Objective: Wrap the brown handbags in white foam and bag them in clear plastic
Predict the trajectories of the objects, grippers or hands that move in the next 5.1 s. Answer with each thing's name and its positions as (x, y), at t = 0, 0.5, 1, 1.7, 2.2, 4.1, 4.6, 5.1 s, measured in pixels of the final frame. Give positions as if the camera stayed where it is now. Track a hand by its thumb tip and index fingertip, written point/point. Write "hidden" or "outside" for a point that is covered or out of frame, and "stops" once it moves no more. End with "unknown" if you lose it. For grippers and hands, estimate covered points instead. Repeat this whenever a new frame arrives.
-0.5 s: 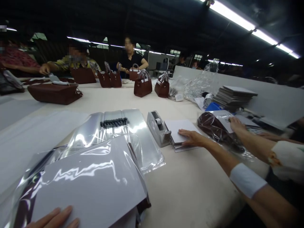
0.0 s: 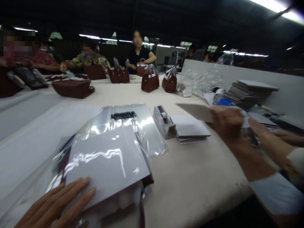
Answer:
brown handbag with white foam wrap: (108, 182) (108, 182) (113, 167) (110, 167) (109, 165) (109, 166) (42, 153) outside
clear plastic bag: (100, 165) (100, 165) (102, 155) (99, 156) (97, 153) (97, 153) (73, 161) (107, 197)
white cardboard sheet: (107, 165) (107, 165) (103, 150) (101, 151) (100, 148) (103, 149) (97, 157) (139, 178)
white cardboard sheet with brown back: (202, 113) (186, 166) outside outside (116, 209) hidden hidden hidden

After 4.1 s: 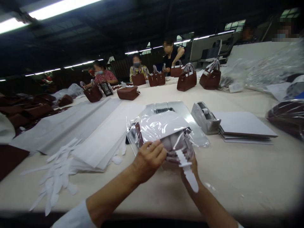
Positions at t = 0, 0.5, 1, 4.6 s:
brown handbag with white foam wrap: (165, 138) (147, 118) (167, 157) outside
clear plastic bag: (159, 128) (151, 128) (173, 150) outside
white cardboard sheet: (162, 126) (164, 127) (194, 138) hidden
left hand: (162, 154)/(166, 151) (138, 86)/(135, 88) (155, 112)/(151, 114) (253, 110)/(248, 120)

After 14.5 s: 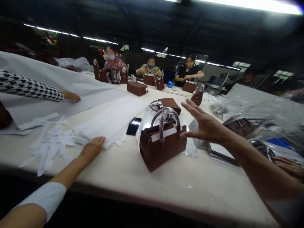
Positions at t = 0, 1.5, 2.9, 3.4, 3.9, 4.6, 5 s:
brown handbag with wrapped handles: (162, 146) hidden (139, 158) stops
white foam sheet: (112, 122) (139, 147) (141, 124) (143, 126) (134, 101) (138, 105) (143, 128)
left hand: (100, 145)/(105, 140) (152, 197)/(156, 188) (143, 196)/(149, 188) unknown

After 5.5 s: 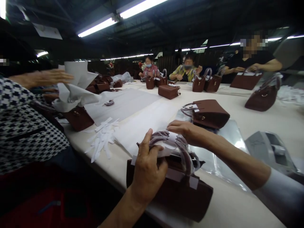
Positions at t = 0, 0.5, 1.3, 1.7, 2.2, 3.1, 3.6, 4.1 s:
brown handbag with wrapped handles: (171, 189) (171, 189) (166, 190) (162, 192) (169, 181) (205, 215) (196, 196) (199, 196)
white foam sheet: (167, 142) (168, 144) (168, 157) (158, 200) (156, 162) (223, 150) (247, 153) (233, 205)
left hand: (161, 155)/(163, 147) (165, 153)/(164, 141) (167, 165)/(167, 159) outside (155, 212)/(155, 203) (188, 219)/(191, 220) (250, 159)/(245, 130) outside
right hand: (174, 135)/(167, 138) (168, 139)/(172, 139) (180, 168)/(184, 156) (182, 169)/(188, 159) (182, 149)/(182, 143) (232, 184)/(235, 174) outside outside

